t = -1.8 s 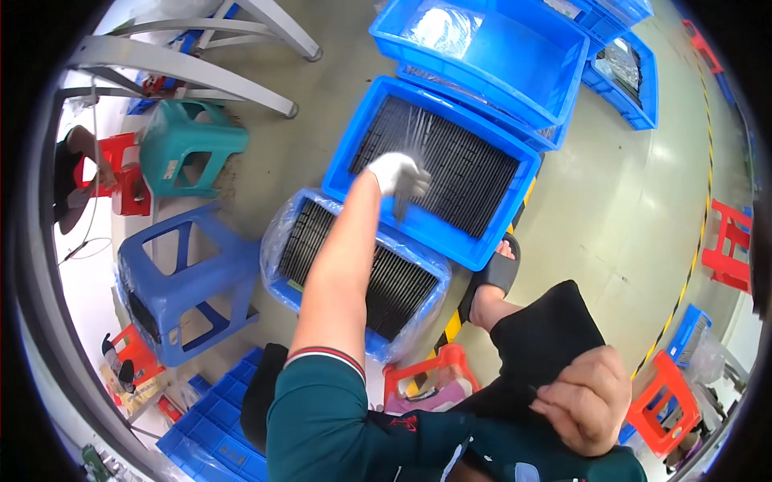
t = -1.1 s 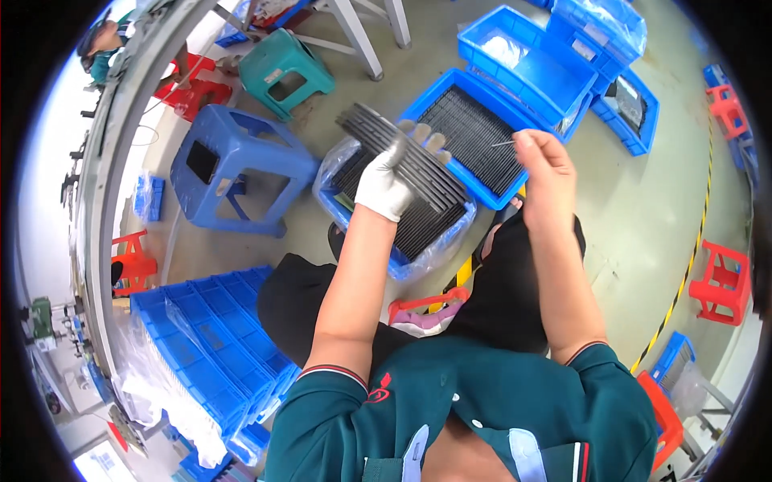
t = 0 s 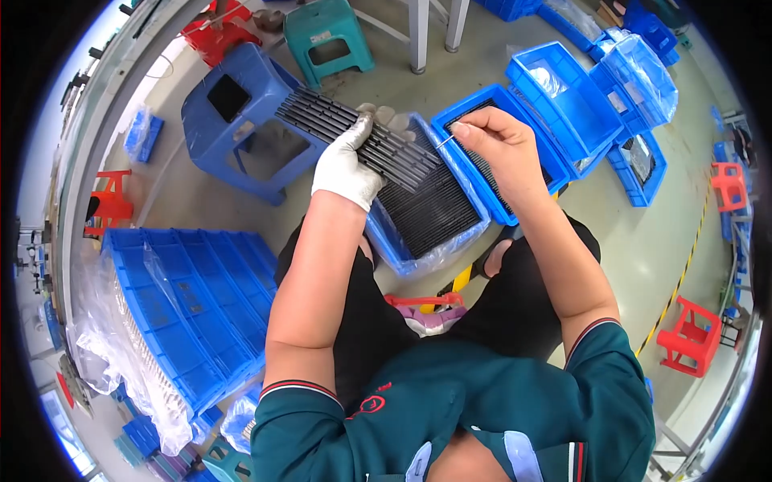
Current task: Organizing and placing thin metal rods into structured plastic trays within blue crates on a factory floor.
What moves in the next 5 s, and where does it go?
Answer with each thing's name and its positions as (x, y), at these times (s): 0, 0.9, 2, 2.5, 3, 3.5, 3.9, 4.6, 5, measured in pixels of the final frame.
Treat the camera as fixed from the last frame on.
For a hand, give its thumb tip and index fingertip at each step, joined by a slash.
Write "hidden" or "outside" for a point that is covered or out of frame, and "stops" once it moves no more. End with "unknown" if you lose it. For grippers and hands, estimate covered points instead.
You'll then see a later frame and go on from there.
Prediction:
small metal pin: (446, 140) (423, 157) (427, 162) (422, 164) hidden hidden hidden hidden hidden
right hand: (457, 128)/(454, 126) (429, 152)/(431, 145) (430, 156)/(431, 151) (423, 157)/(432, 153) (424, 166)/(425, 162) (422, 160)/(426, 155) (422, 167)/(425, 163) (423, 169)/(423, 162) (430, 158)/(432, 151)

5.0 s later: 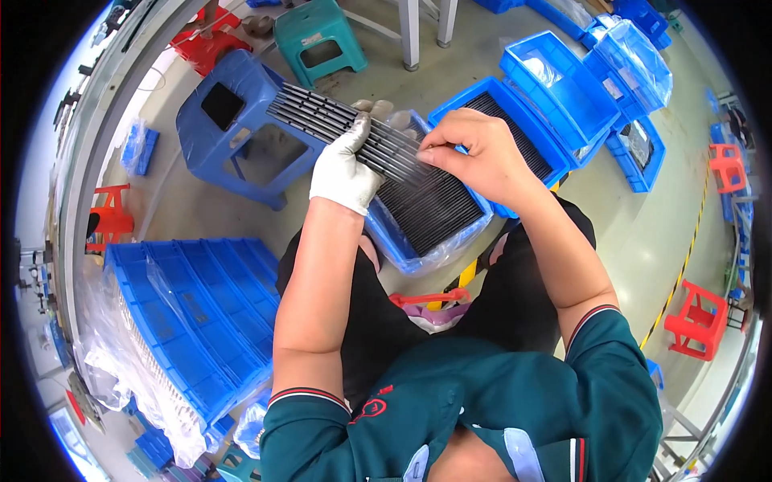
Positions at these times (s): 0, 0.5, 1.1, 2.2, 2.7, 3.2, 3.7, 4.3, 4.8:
bunch of thin dark metal rods: (350, 135) (349, 138) (350, 135) (347, 139) (348, 142) (348, 141) (365, 139) (412, 212) hidden
small metal pin: hidden hidden hidden hidden hidden hidden hidden (518, 131) (537, 146)
left hand: (361, 116)/(365, 104) (355, 117)/(362, 98) (358, 120)/(363, 95) (364, 128)/(368, 117) (361, 128)/(356, 122) (362, 125)/(363, 117) (379, 129)/(381, 123) (405, 231)/(405, 231) (426, 205)/(424, 199)
right hand: (429, 154)/(431, 146) (429, 156)/(431, 149) (423, 167)/(424, 161) (417, 167)/(421, 160) (413, 192)/(404, 189) (416, 173)/(417, 168) (432, 150)/(434, 142) (522, 131)/(527, 122) (554, 153)/(554, 139)

